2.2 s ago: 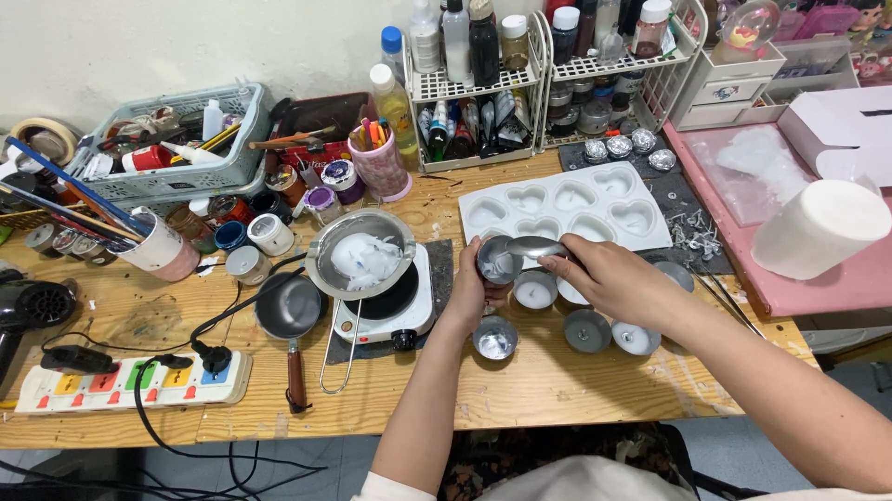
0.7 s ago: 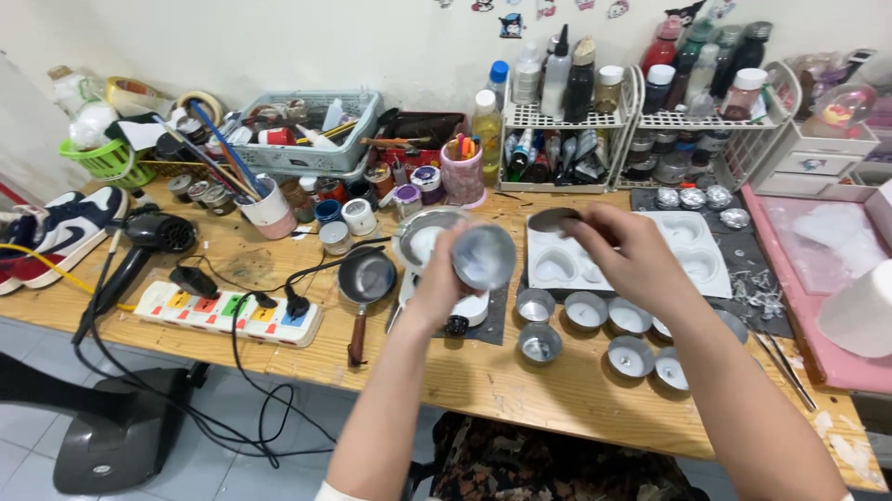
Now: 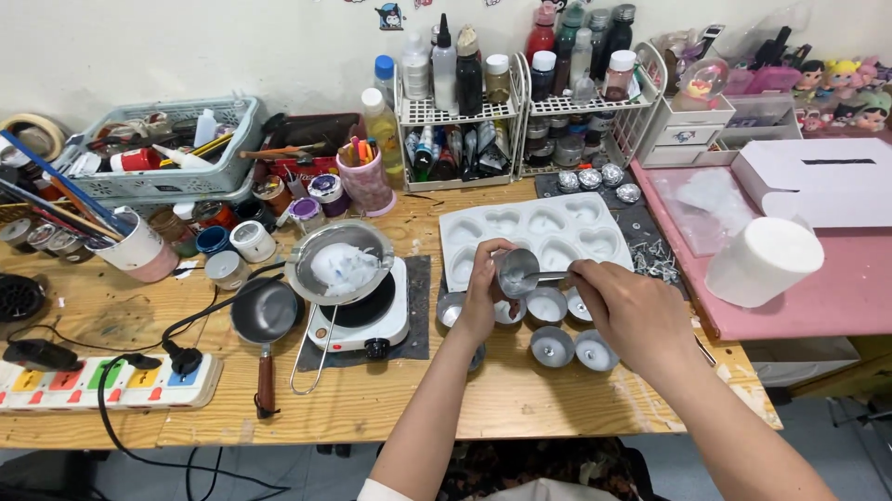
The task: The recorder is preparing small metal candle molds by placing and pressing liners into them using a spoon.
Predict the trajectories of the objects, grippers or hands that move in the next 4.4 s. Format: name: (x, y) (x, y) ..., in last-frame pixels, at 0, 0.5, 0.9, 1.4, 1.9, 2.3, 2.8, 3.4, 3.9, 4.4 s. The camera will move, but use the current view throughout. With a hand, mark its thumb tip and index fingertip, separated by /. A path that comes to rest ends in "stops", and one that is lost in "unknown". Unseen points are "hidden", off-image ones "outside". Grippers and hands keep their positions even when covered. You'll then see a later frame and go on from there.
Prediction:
metal spoon: (549, 276) (539, 256) (502, 250) (479, 268) (480, 264) (473, 260) (464, 270) (482, 265) (504, 249) (484, 265)
small metal candle cup: (516, 271) (509, 264) (487, 252) (469, 270) (469, 264) (463, 260) (457, 270) (476, 271) (484, 270) (475, 273)
left hand: (489, 257)/(511, 251) (485, 259)/(506, 239) (468, 264)/(478, 234) (438, 265)/(466, 251) (439, 267)/(459, 247) (432, 274)/(450, 247) (466, 259)/(455, 251) (455, 253)/(479, 259) (462, 253)/(488, 257) (449, 258)/(472, 264)
right hand: (575, 285)/(576, 274) (559, 263)/(569, 261) (531, 262)/(530, 258) (509, 277)/(510, 271) (519, 280)/(506, 250) (493, 274)/(500, 248) (496, 275)/(496, 262) (514, 259)/(512, 252) (545, 265)/(540, 248) (517, 268)/(510, 261)

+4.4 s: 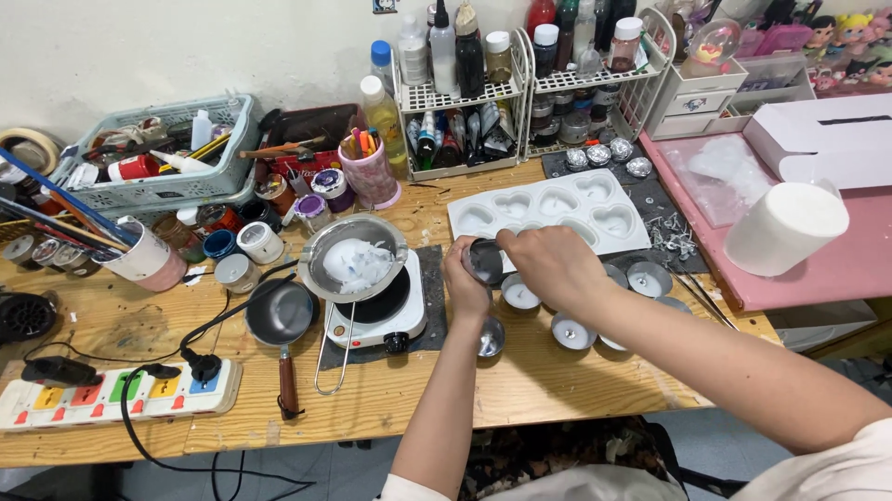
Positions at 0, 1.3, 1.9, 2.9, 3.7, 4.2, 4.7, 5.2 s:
metal spoon: (493, 252) (515, 254) (502, 240) (498, 249) (508, 258) (507, 257) (497, 261) (506, 260)
small metal candle cup: (484, 260) (501, 270) (489, 247) (486, 259) (497, 267) (499, 266) (492, 270) (497, 264)
left hand: (456, 246)/(480, 250) (486, 247)/(508, 270) (476, 252)/(481, 229) (456, 241)/(486, 246) (482, 239)/(499, 277) (475, 239)/(507, 254) stops
right hand: (527, 252)/(520, 246) (540, 250)/(530, 246) (527, 236)/(534, 236) (523, 248)/(523, 243) (527, 253)/(535, 248) (541, 264)/(540, 254) (533, 275)/(515, 262) (506, 268)/(527, 295)

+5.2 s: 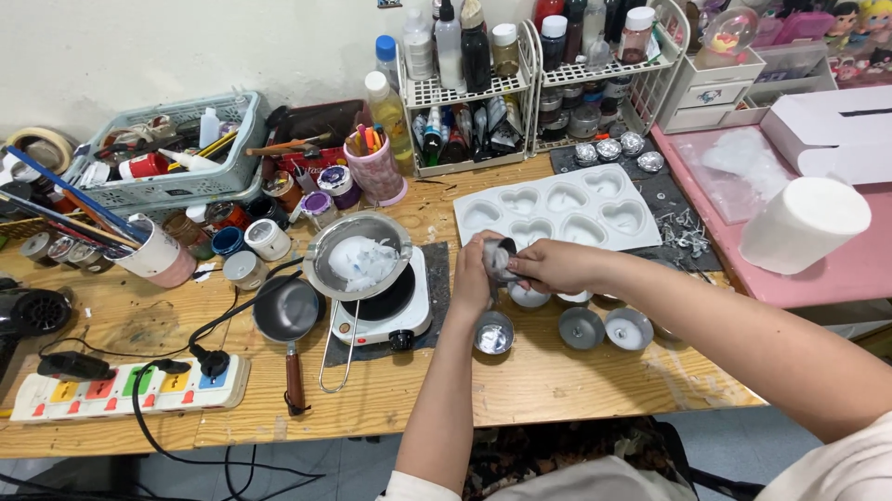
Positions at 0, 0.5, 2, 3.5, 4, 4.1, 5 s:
metal spoon: (507, 255) (489, 241) (469, 245) (502, 261) (502, 263) (502, 261) (457, 219)
small metal candle cup: (499, 259) (478, 247) (465, 249) (500, 269) (496, 266) (495, 265) (480, 247)
left hand: (480, 236)/(506, 249) (445, 238)/(478, 252) (437, 248)/(463, 232) (481, 243)/(509, 257) (485, 237)/(492, 268) (481, 236)/(496, 265) (449, 237)/(480, 252)
right hand: (508, 263)/(528, 289) (489, 238)/(517, 260) (502, 253)/(501, 245) (533, 254)/(530, 246) (539, 265)/(535, 255) (536, 261)/(535, 254) (452, 214)/(484, 238)

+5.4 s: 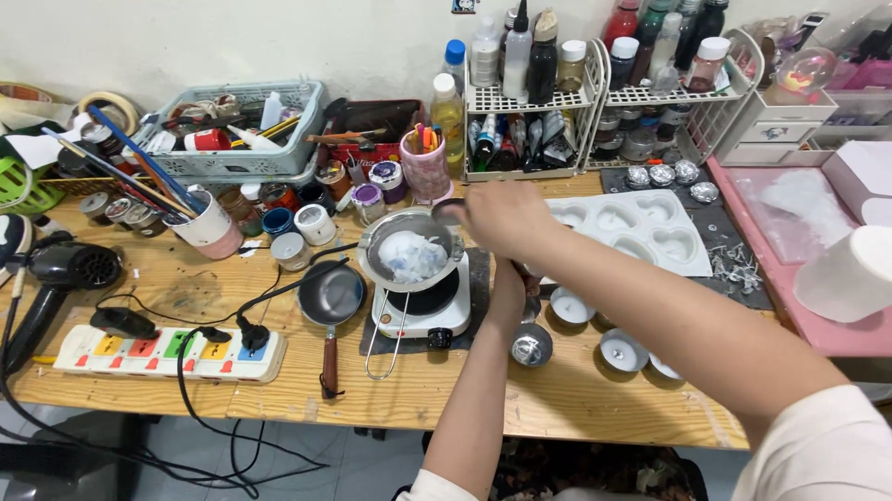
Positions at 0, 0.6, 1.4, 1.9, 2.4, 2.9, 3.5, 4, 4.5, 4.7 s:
metal spoon: (454, 212) (564, 243) (549, 235) (529, 242) (525, 252) (550, 246) (530, 254) (537, 250) (543, 249) (544, 254)
left hand: (500, 239)/(530, 255) (521, 244)/(543, 226) (516, 240)/(529, 214) (496, 247)/(510, 226) (493, 245)/(518, 236) (505, 245)/(531, 231) (492, 251)/(516, 240) (493, 240)/(521, 230) (497, 239)/(528, 235) (500, 240)/(534, 239)
right hand: (449, 213)/(486, 216) (605, 257)/(596, 247) (584, 242)/(584, 233) (559, 252)/(562, 247) (558, 255)/(559, 247) (585, 252)/(587, 241) (558, 262)/(559, 256) (572, 253)/(571, 249) (584, 255)/(571, 236) (588, 259)/(566, 233)

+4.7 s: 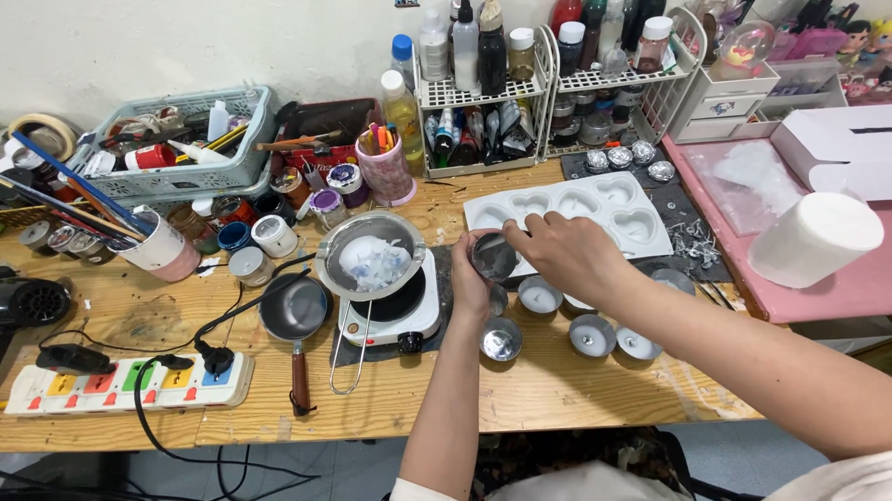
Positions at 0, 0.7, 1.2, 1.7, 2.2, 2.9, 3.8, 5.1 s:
metal spoon: (499, 248) (501, 266) (507, 261) (495, 245) (391, 228) (551, 227) (532, 317) (555, 276)
small metal candle cup: (492, 256) (497, 274) (503, 273) (483, 253) (494, 255) (514, 259) (543, 341) (548, 341)
left hand: (458, 236)/(492, 232) (468, 238)/(505, 257) (465, 239)/(503, 262) (447, 240)/(483, 238) (471, 241)/(473, 221) (485, 236)/(514, 227) (510, 243)/(515, 244) (529, 282)/(527, 272)
right hand: (542, 249)/(518, 225) (537, 268)/(524, 251) (514, 274)/(523, 279) (493, 239)/(515, 267) (380, 256)/(429, 224) (537, 251)/(541, 235) (542, 326)/(539, 317) (568, 289)/(566, 278)

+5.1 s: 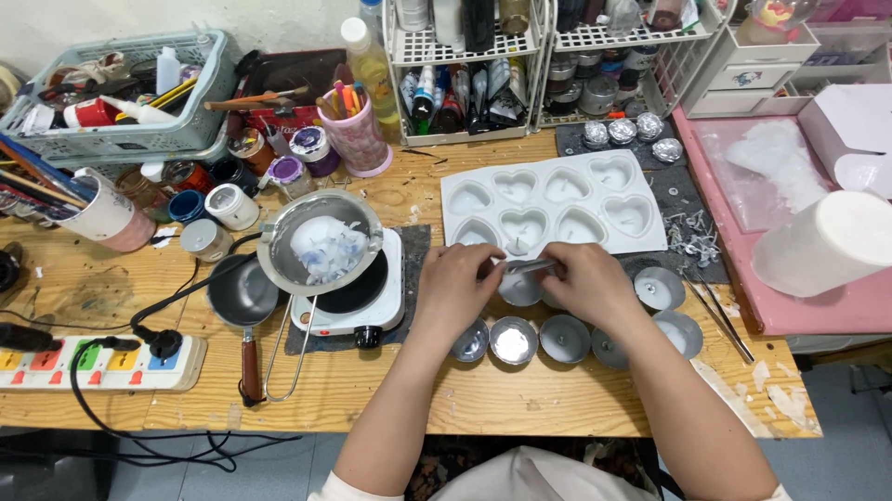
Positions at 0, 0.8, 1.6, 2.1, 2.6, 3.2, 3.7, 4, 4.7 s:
metal spoon: (534, 264) (568, 239) (566, 218) (518, 244) (514, 246) (507, 258) (510, 258) (485, 260) (479, 257)
small metal candle cup: (520, 285) (509, 255) (488, 239) (480, 244) (491, 244) (490, 257) (493, 255) (471, 262) (475, 268)
left hand: (501, 272)/(500, 261) (491, 234)/(504, 231) (456, 226)/(485, 214) (447, 225)/(482, 219) (467, 232)/(494, 221) (462, 232)/(498, 238) (461, 228)/(499, 231) (439, 241)/(473, 234) (450, 235)/(478, 249)
right hand: (546, 280)/(545, 267) (542, 246)/(532, 238) (564, 222)/(542, 235) (536, 251)/(531, 241) (530, 262)/(527, 244) (528, 284)/(528, 269) (531, 271)/(533, 263) (516, 271)/(516, 265) (513, 276)/(508, 273)

